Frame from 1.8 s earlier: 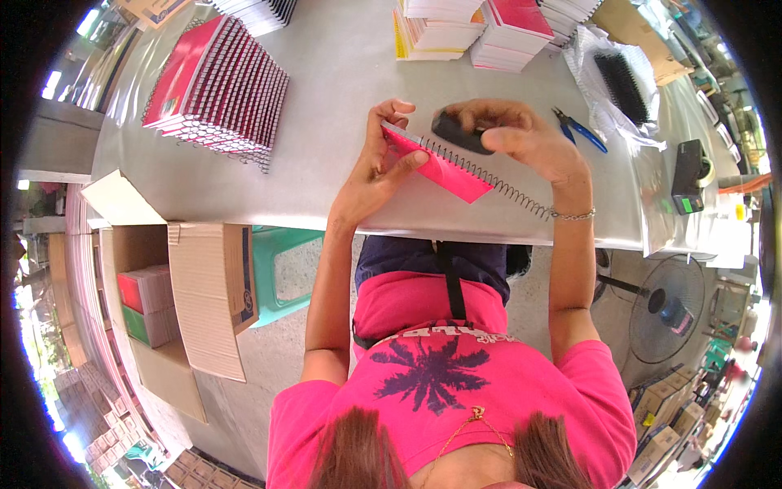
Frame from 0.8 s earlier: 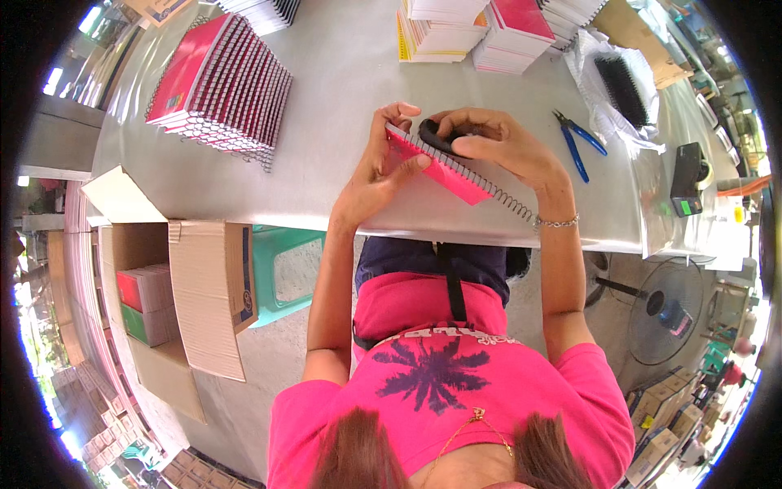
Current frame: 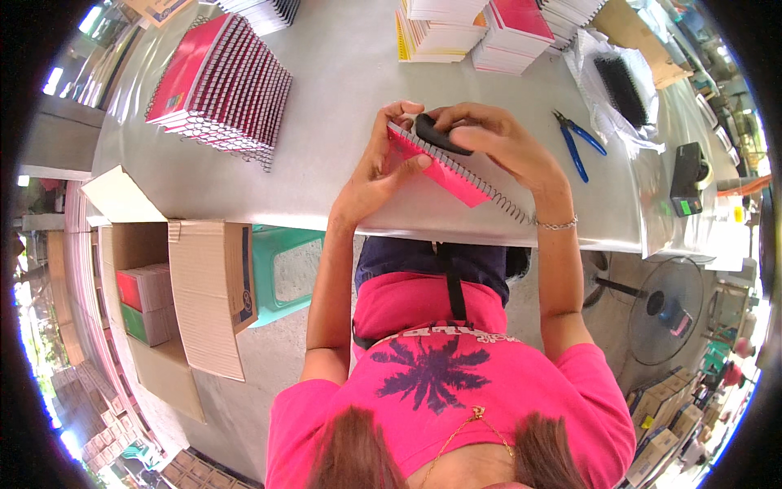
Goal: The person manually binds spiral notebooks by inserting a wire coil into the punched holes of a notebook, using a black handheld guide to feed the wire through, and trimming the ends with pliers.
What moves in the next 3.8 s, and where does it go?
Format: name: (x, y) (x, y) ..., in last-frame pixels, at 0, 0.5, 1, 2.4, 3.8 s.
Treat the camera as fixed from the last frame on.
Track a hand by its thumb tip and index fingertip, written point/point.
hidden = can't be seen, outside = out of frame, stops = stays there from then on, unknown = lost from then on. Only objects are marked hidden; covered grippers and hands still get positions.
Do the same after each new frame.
pink notebook: (441, 170) (441, 170) (447, 168) (468, 139) (183, 26)
black wire coil: (467, 175) (464, 173) (464, 158) (463, 118) (113, 36)
black handheld guide: (442, 134) (441, 136) (473, 105) (521, 104) (521, 104)
blue-handled pliers: (572, 136) (572, 136) (572, 136) (445, 173) (595, 142)
left hand: (433, 161)/(416, 107) (434, 160)/(419, 107) (436, 154)/(421, 109) (424, 148)/(425, 128) (120, 44)/(117, 25)
right hand: (449, 143)/(438, 136) (449, 144)/(438, 134) (456, 124)/(465, 103) (436, 196)/(453, 153) (586, 138)/(594, 125)

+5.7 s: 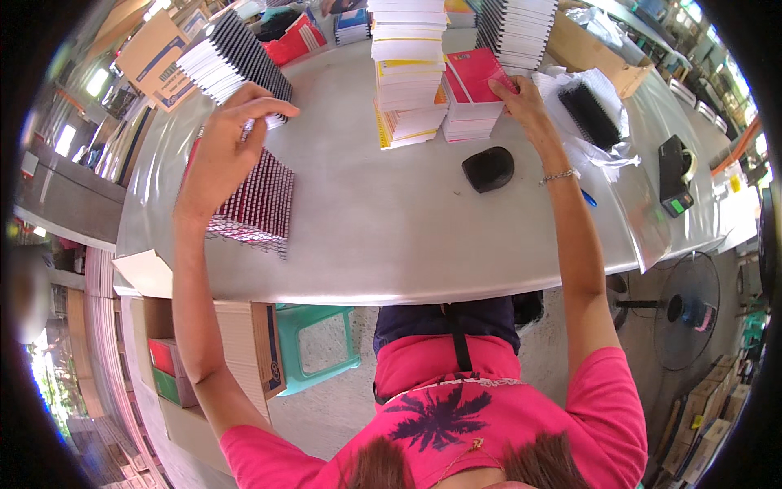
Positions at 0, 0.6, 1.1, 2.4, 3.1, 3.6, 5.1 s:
pink notebook: (479, 75) (441, 205) (420, 228) stops
black wire coil: hidden hidden hidden (572, 116) (505, 223) (504, 218) (499, 252)
black handheld guide: (489, 169) (489, 169) (489, 169) (489, 169) (489, 169) (489, 169) (488, 219)
left hand: (262, 125)/(286, 114) (414, 200)/(420, 183) (425, 238)/(419, 216) (465, 236)/(441, 225) (464, 234)/(442, 223) (452, 228)/(439, 215) (452, 242)/(401, 210)
right hand: (487, 83)/(495, 87) (533, 132)/(530, 130) (571, 117)/(572, 109) (566, 120)/(561, 113) (492, 227)/(484, 218) (481, 218)/(484, 212) (488, 241)/(478, 218)

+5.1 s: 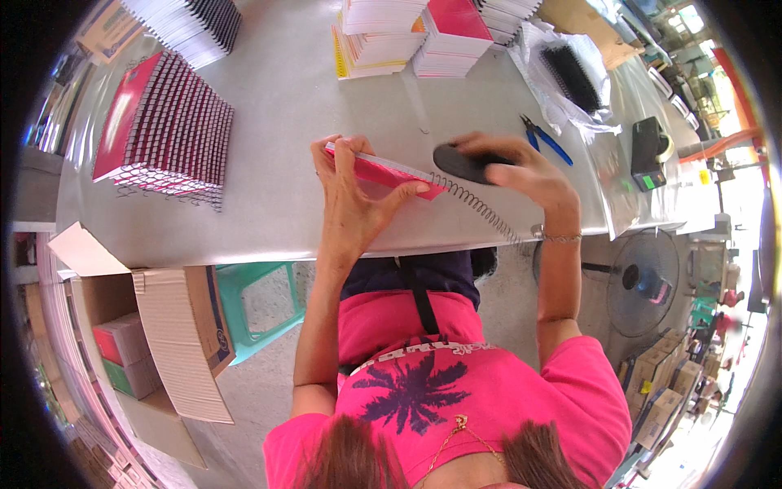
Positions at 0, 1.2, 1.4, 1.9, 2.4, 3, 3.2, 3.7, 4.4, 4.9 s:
black wire coil: (477, 203) (465, 190) (455, 202) (476, 217) (476, 214) (471, 207) (478, 194) (471, 164) (468, 171) (467, 171)
black handheld guide: (470, 164) (453, 155) (441, 164) (444, 179) (444, 168) (433, 165) (455, 118) (464, 112) stops
left hand: (421, 188)/(365, 147) (417, 191)/(366, 148) (414, 192)/(365, 150) (418, 199)/(370, 159) (413, 191)/(369, 158) (418, 193)/(368, 156) (420, 183)/(370, 153) (414, 174)/(372, 155) stops
right hand: (467, 189)/(452, 163) (458, 191)/(441, 162) (447, 198)/(433, 166) (473, 185)/(437, 176) (440, 186)/(437, 166) (431, 177)/(429, 166) (446, 139)/(454, 114) (423, 171)/(421, 150) (424, 177)/(424, 156) (423, 174)/(426, 158)

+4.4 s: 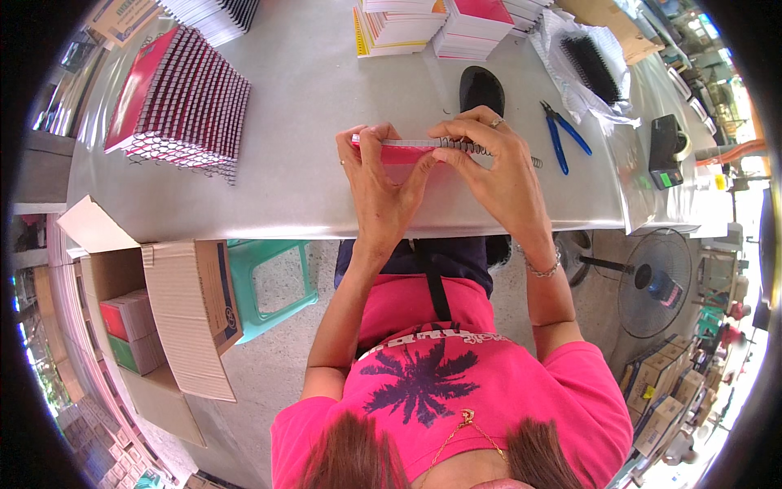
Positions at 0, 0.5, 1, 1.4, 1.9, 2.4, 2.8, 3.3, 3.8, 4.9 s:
pink notebook: (406, 152) (405, 151) (399, 143) (397, 146) (396, 147) (391, 142) (400, 148) (397, 155) (397, 156) (406, 156)
black wire coil: (486, 150) (485, 150) (484, 175) (489, 182) (471, 151) (471, 175) (465, 161) (449, 167) (443, 173) (433, 161)
black handheld guide: (481, 92) (481, 92) (485, 97) (461, 144) (438, 111) (436, 132) (431, 114) (420, 115) stops
left hand: (431, 158)/(393, 135) (432, 157)/(394, 135) (421, 156)/(381, 116) (421, 159)/(367, 106) (414, 152)/(357, 104) (414, 153)/(357, 113) (413, 157)/(359, 113) (414, 166)/(359, 102) (405, 165)/(370, 110) (403, 161)/(376, 103)
right hand: (441, 155)/(442, 134) (441, 151)/(444, 136) (489, 121)/(488, 82) (479, 169)/(452, 137) (436, 144)/(432, 121) (449, 155)/(429, 129) (430, 142)/(422, 129) (421, 145)/(414, 128) (413, 154)/(408, 126) (408, 139)/(403, 122)

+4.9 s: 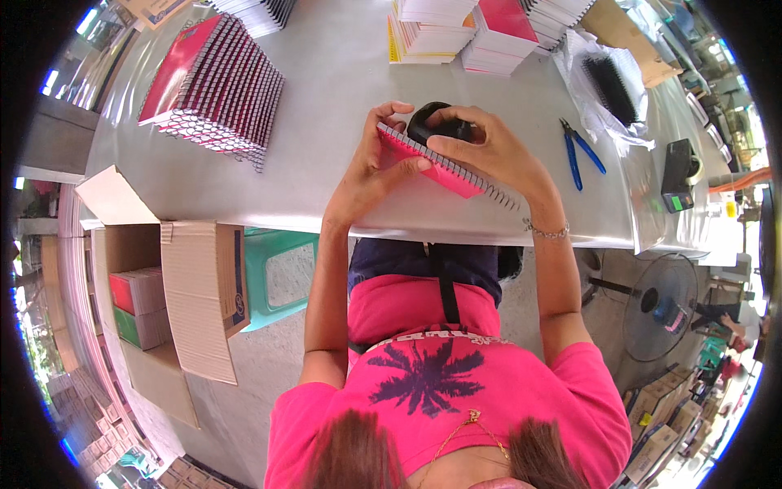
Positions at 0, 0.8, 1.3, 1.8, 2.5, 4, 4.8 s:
pink notebook: (429, 163) (456, 158) (452, 159) (462, 154) (274, 48) (183, 55) (183, 55)
pink notebook: (507, 18) (507, 18) (507, 18) (507, 18) (507, 18) (507, 18) (547, 42)
black wire coil: (455, 169) (470, 141) (468, 139) (465, 136) (213, 52) (200, 59) (200, 59)
black handheld guide: (440, 126) (454, 107) stops
blue-handled pliers: (577, 145) (575, 141) (489, 172) (433, 187) (540, 140) (560, 145) (560, 145)
left hand: (426, 167)/(404, 109) (426, 149)/(415, 135) (427, 156)/(423, 146) (418, 165)/(422, 146) (227, 75)/(213, 72) (140, 78)/(176, 68) (410, 57)/(415, 46)
right hand: (433, 146)/(429, 130) (561, 144)/(588, 133) (476, 192)/(503, 154) (428, 208)/(446, 172) (531, 153)/(536, 134) (544, 90)/(546, 79) (550, 61)/(549, 65)

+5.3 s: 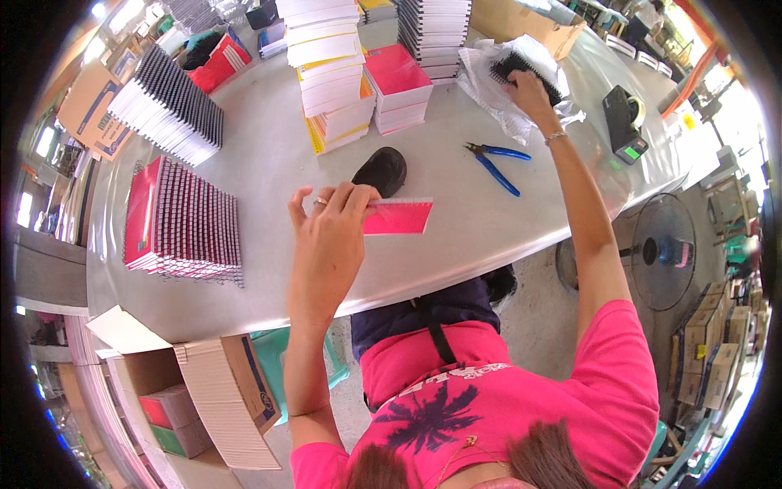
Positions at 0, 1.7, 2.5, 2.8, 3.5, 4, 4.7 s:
pink notebook: (379, 218) (374, 233) (366, 235) (345, 244) (348, 248) (353, 246) (359, 242)
black wire coil: hidden (454, 205) (445, 218) (423, 231) (412, 259) (426, 240) (429, 242)
black handheld guide: (381, 172) (381, 172) (381, 172) (373, 177) (407, 231) (409, 197) (418, 177)
left hand: (367, 209)/(373, 197) (420, 224)/(391, 215) (392, 235)/(349, 222) (365, 247)/(313, 227) (378, 250)/(317, 224) (377, 248)/(321, 224) (383, 242)/(326, 221)
right hand: (507, 82)/(510, 78) (447, 213)/(445, 207) (412, 234)/(416, 218) (369, 203)/(372, 170) (421, 250)/(402, 229) (407, 227)/(401, 199) (410, 205)/(408, 179)

